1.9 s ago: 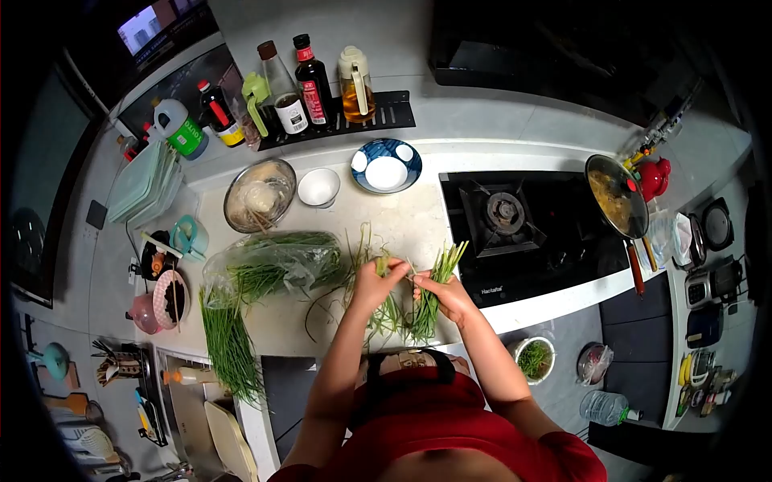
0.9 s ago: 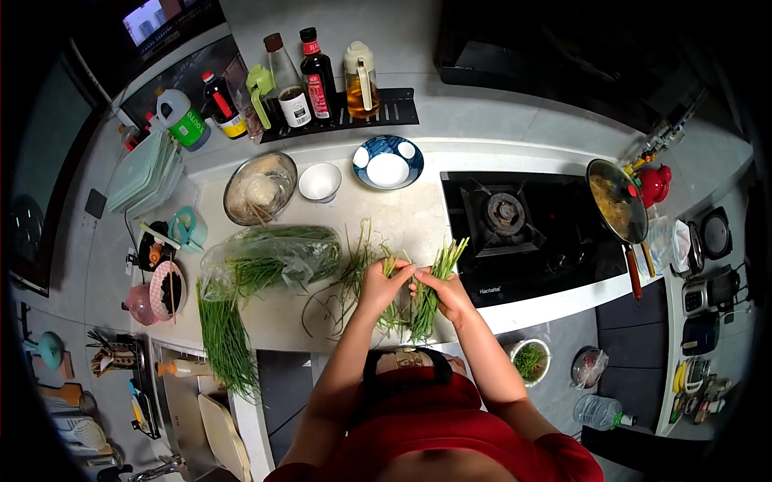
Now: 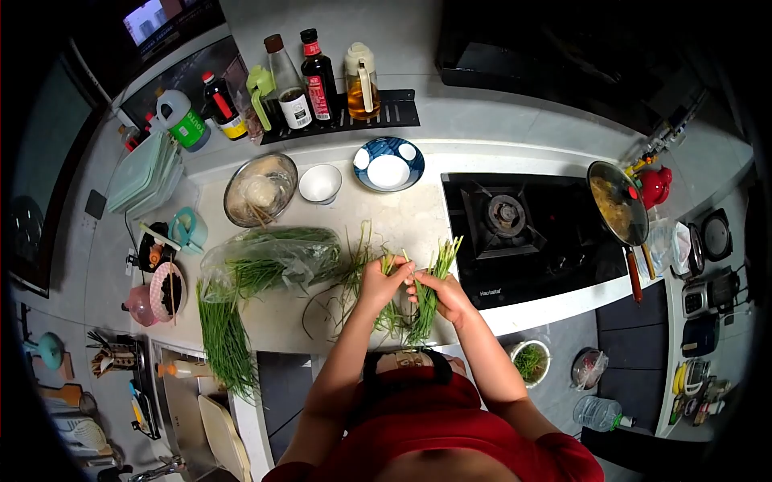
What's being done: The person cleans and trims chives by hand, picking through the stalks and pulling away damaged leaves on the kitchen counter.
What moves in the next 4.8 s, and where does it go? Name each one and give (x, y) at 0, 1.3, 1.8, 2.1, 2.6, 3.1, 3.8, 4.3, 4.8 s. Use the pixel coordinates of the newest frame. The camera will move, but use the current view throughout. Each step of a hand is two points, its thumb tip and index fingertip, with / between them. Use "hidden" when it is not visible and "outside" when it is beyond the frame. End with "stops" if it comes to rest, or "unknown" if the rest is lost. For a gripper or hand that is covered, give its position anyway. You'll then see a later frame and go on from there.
left hand: (412, 266)/(410, 267) (393, 248)/(390, 247) (414, 266)/(414, 266) (407, 262)/(407, 264) (407, 265)/(404, 265) (388, 253)/(379, 261) (409, 265)/(405, 260) (381, 261)/(372, 263) (383, 263)/(381, 263)

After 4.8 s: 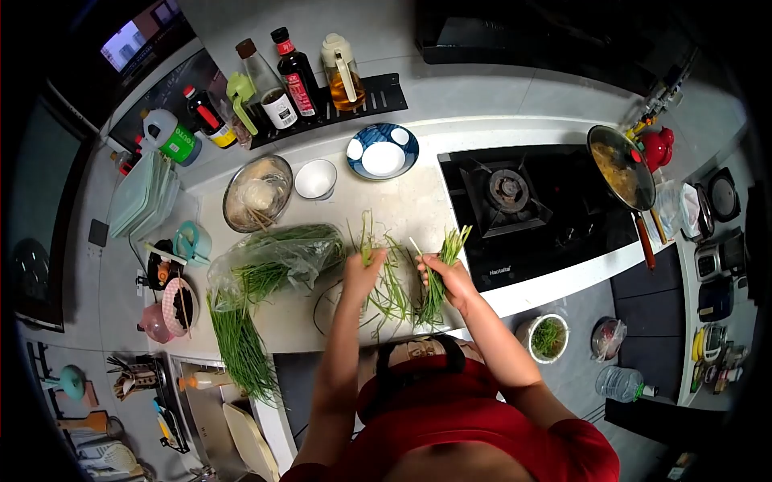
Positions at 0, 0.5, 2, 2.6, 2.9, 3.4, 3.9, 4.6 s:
small bunch of green chives: (379, 280) (394, 277) (390, 281) (378, 278) (375, 276) (373, 279) (356, 274) (379, 281)
left hand: (385, 253)/(383, 253) (412, 246)/(411, 250) (405, 246)/(406, 249) (389, 246)/(384, 246) (390, 250)/(389, 249) (388, 248)/(389, 248) (337, 232)/(346, 239) (380, 239)/(386, 241)
right hand: (427, 257)/(419, 260) (419, 266)/(412, 262) (421, 264)/(417, 263) (434, 258)/(428, 258) (421, 258)/(417, 258) (409, 259)/(408, 259) (429, 267)/(424, 262) (430, 256)/(420, 262)

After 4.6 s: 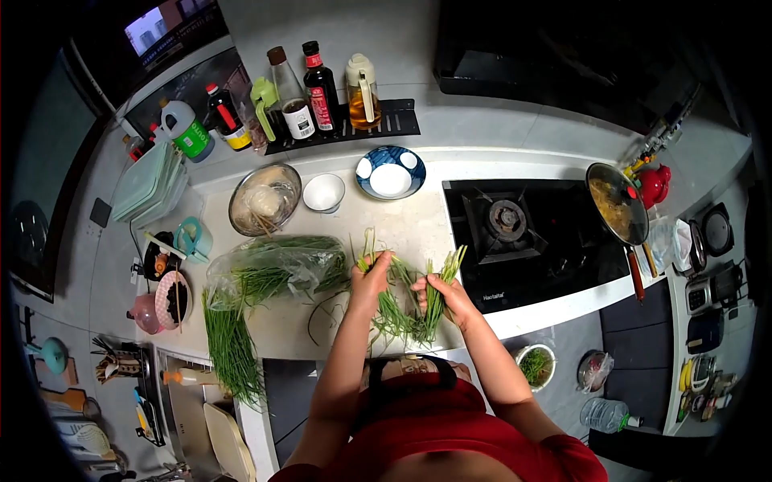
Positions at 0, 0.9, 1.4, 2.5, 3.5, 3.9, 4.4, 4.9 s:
bunch of green chives: (438, 294) (438, 289) (422, 294) (433, 292) stops
left hand: (386, 254)/(391, 257) (369, 260)/(380, 262) (384, 261)/(388, 267) (400, 263)/(403, 266) (411, 258)/(413, 262) (404, 258)/(405, 265) (394, 252)/(400, 260) (414, 262)/(413, 265)
right hand: (430, 275)/(421, 280) (426, 269)/(421, 272) (402, 286)/(402, 287) (417, 279)/(410, 282) stops

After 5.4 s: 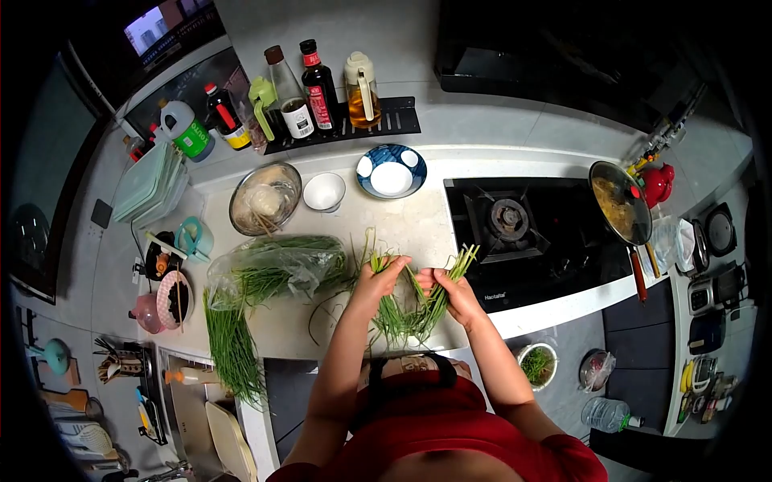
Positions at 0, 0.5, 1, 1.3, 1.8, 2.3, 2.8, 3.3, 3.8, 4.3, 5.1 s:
left hand: (403, 260)/(408, 265) (414, 273)/(414, 271) (406, 265)/(403, 267) (385, 252)/(383, 255) (415, 271)/(412, 271) (409, 266)/(407, 268) (423, 273)/(419, 272) (405, 260)/(405, 261) (414, 268)/(413, 268) (383, 248)/(383, 252) (410, 267)/(406, 268)
right hand: (437, 269)/(423, 271) (421, 279)/(419, 282) (420, 280)/(416, 284) (421, 281)/(415, 286) (417, 278)/(410, 281) (421, 279)/(410, 282) (414, 289)/(409, 274) (422, 278)/(416, 280) (423, 275)/(417, 278) (426, 276)/(417, 282) (416, 278)/(416, 273)

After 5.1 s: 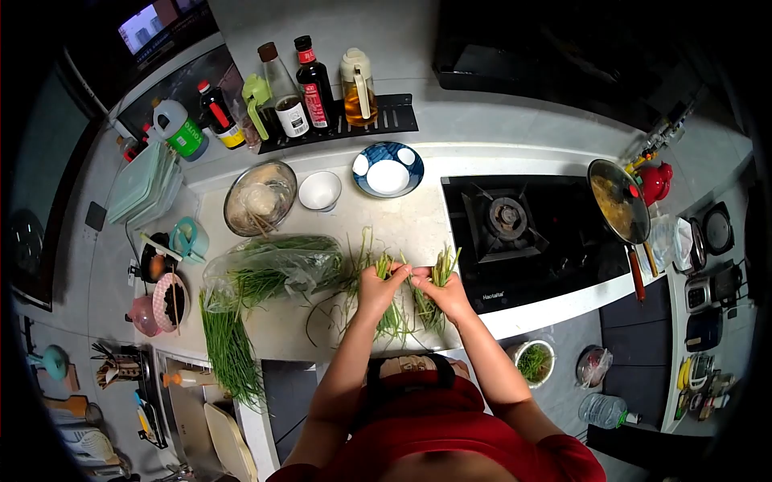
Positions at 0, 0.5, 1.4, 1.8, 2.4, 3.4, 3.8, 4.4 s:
left hand: (408, 268)/(404, 269) (376, 251)/(376, 257) (410, 276)/(407, 278) (397, 265)/(389, 264) (406, 271)/(404, 272) (377, 261)/(370, 268) (392, 255)/(399, 268) (410, 267)/(410, 269)
right hand: (415, 280)/(414, 275) (417, 284)/(412, 284) (416, 282)/(415, 281) (421, 283)/(419, 282) (414, 281)/(411, 282) (421, 278)/(413, 283) (419, 284)/(410, 275) (433, 277)/(422, 263)

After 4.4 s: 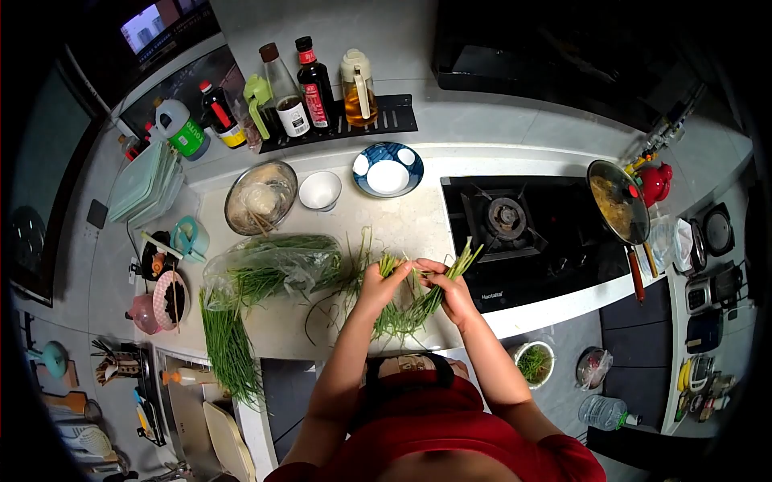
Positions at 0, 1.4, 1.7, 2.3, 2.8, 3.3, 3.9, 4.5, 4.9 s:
left hand: (408, 265)/(409, 267) (383, 255)/(377, 254) (406, 272)/(404, 272) (406, 273)/(407, 275) (407, 273)/(405, 274) (400, 264)/(398, 264) (404, 268)/(405, 268) (370, 271)/(364, 272) (412, 270)/(409, 277)
right hand: (432, 275)/(420, 262) (422, 287)/(417, 292) (421, 282)/(414, 286) (419, 280)/(411, 285) (417, 282)/(411, 286) (423, 279)/(415, 287) (419, 280)/(413, 284) (425, 275)/(418, 283) (416, 279)/(408, 287)

